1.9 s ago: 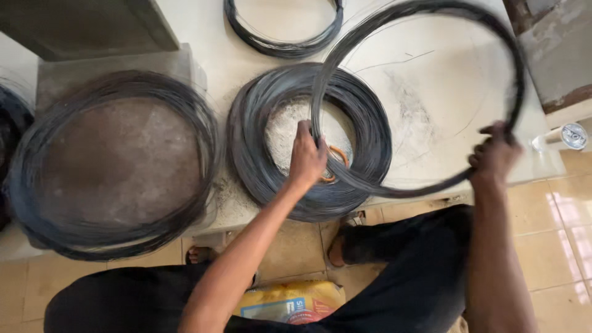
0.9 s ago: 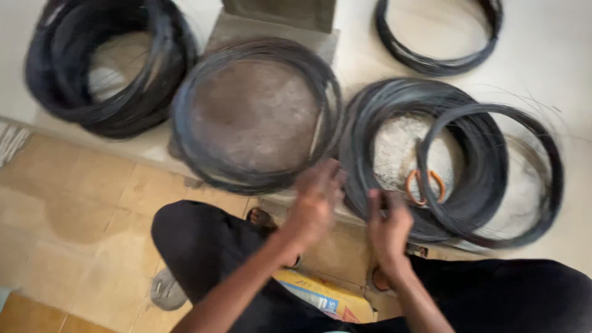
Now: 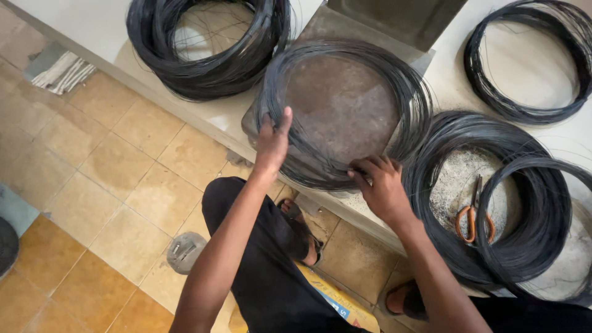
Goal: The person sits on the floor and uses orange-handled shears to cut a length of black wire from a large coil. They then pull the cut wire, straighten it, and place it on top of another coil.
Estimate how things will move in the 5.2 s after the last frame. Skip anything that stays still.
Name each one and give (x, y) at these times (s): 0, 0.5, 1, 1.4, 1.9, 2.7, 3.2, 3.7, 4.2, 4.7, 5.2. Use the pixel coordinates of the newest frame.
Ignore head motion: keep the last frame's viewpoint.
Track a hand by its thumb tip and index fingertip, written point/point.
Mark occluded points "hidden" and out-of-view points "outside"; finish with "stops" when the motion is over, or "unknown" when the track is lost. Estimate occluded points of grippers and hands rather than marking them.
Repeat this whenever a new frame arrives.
compact black wire coil: (548, 231) (548, 231) (548, 231) (548, 231) (548, 231) (548, 231) (548, 231) (548, 231) (548, 231) (548, 231) (530, 228)
thin loose black wire coil: (344, 111) (352, 102) (351, 97) (383, 70) (478, 68) (517, 186) (526, 226) (481, 225) (481, 224) (462, 221) (480, 215)
left hand: (288, 109)/(267, 115) (296, 97)/(290, 91) (301, 104)/(292, 93) (301, 122)/(297, 112) (304, 134)/(299, 145) (415, 170)/(407, 163) (425, 195)/(426, 198) (403, 199)/(393, 189) (433, 208)/(399, 188) (451, 289)/(470, 285) (454, 289)/(463, 285)
right hand: (348, 173)/(351, 167) (328, 203)/(326, 205) (432, 130)/(412, 143) (460, 132)/(446, 142) outside/(576, 175) outside/(587, 273) outside/(585, 313) (573, 289)/(554, 286) (551, 280)/(534, 280) (532, 280)/(518, 282) (543, 289)/(518, 297)

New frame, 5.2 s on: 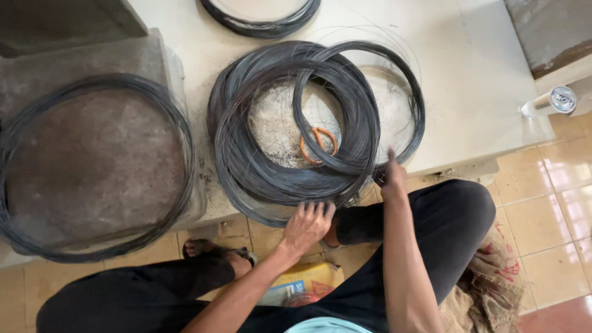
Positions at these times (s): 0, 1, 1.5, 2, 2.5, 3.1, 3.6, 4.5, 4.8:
compact black wire coil: (359, 109) (475, 45) (410, 51) (194, 75) (83, 165) (74, 175) stops
left hand: (324, 214)/(329, 204) (327, 203)/(333, 193) (298, 174)/(290, 163) (165, 218)/(171, 213) (53, 247)/(58, 245) (31, 280)/outside (176, 252)/(164, 229) (181, 271)/(162, 230) (170, 274)/(157, 229)
right hand: (392, 149)/(388, 165) (557, 106)/(535, 125) (545, 158)/(534, 180) (328, 77)/(318, 109) (173, 124)/(181, 142) (183, 175)/(191, 160) (216, 210)/(214, 199) (212, 227)/(208, 227) (212, 228)/(209, 232)

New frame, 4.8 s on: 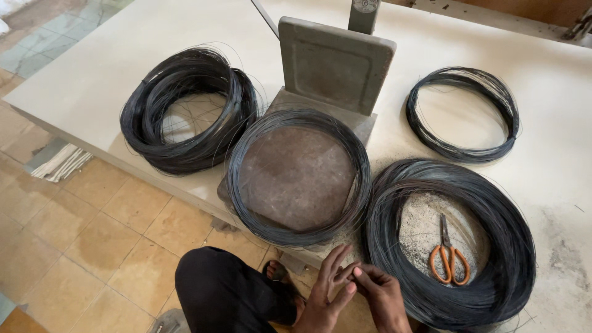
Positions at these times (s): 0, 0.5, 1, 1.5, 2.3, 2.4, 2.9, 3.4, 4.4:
left hand: (352, 284)/(343, 245) (344, 277)/(340, 243) (340, 273)/(339, 241) (346, 280)/(338, 243) (346, 281)/(342, 244) (346, 280)/(342, 244) (345, 281)/(341, 246) (322, 264)/(341, 242) (333, 270)/(365, 251)
right hand: (354, 271)/(348, 271) (356, 271)/(351, 269) (355, 271)/(351, 272) (355, 272)/(351, 272) (356, 270)/(354, 274) (357, 270)/(354, 274) (356, 271)/(356, 277) (360, 277)/(360, 272) (386, 284)/(378, 284)

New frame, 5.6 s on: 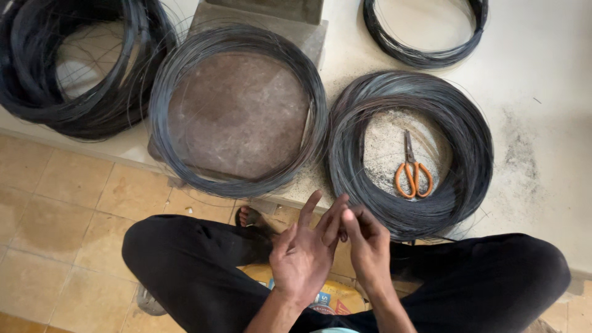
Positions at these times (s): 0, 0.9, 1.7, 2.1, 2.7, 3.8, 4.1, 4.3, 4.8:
thin loose black wire coil: (407, 164) (407, 164) (416, 162) (529, 141) outside (570, 167) stops
orange-handled shears: (411, 166) (411, 166) (411, 166) (411, 166) (411, 166) (411, 166) (411, 166) (407, 162) (533, 190)
left hand: (295, 223)/(318, 193) (379, 188)/(388, 170) (347, 219)/(365, 203) (417, 197)/(424, 197) (504, 157)/(527, 155) (429, 239)/(430, 235) (400, 243)/(395, 242) (398, 224)/(401, 224) (399, 198)/(404, 199)
right hand: (347, 212)/(340, 228) (451, 217)/(461, 214) (488, 190)/(495, 190) outside outside (466, 262)/(463, 259) (436, 210)/(442, 207) (398, 178)/(416, 175) (478, 199)/(491, 204)

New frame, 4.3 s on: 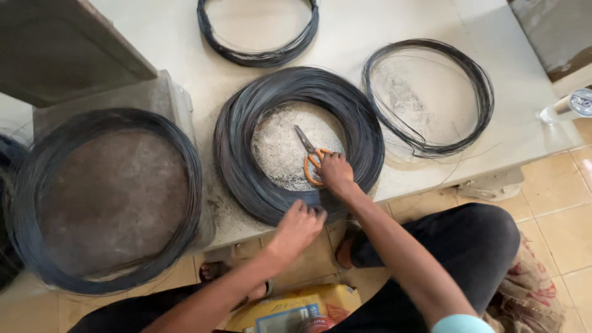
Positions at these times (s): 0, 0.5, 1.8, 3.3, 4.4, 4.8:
orange-handled shears: (314, 154) (384, 145) (394, 216) (359, 209) (357, 214) (358, 214)
left hand: (316, 222)/(322, 220) (302, 200)/(308, 198) (348, 188)/(359, 182) (347, 197)/(345, 196) (340, 198)/(344, 195) (338, 197)/(349, 196)
right hand: (314, 172)/(329, 161) (351, 174)/(367, 171) (380, 221)/(379, 228) (363, 205)/(346, 223) (347, 214)/(343, 233) (363, 214)/(348, 225)

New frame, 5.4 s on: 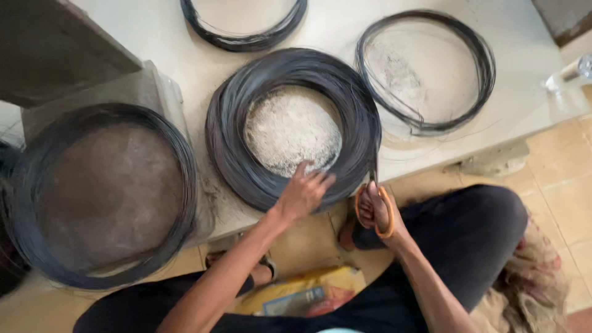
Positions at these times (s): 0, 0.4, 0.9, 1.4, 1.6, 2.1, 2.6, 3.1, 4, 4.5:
thin loose black wire coil: (426, 71) (426, 71) (426, 71) (438, 57) (441, 53) stops
orange-handled shears: (374, 188) (386, 151) (405, 105) (420, 99) (431, 89) (404, 81) (366, 53) (332, 108) (301, 157) (301, 157)
left hand: (323, 180)/(330, 179) (320, 177)/(331, 173) (308, 192)/(321, 184) (308, 191)/(319, 180) (308, 190)/(319, 181) (307, 197)/(319, 183) (308, 195)/(318, 186) (303, 191)/(319, 183) (297, 246)/(304, 243) (221, 264)/(223, 244)
right hand: (367, 182)/(362, 204) (369, 160)/(381, 162) (390, 123)/(412, 113) (415, 110)/(421, 110) (421, 97)/(429, 98) (397, 83)/(402, 82) (357, 68)/(362, 67) (333, 119)/(341, 117) (256, 208)/(256, 207) (218, 182)/(222, 171)

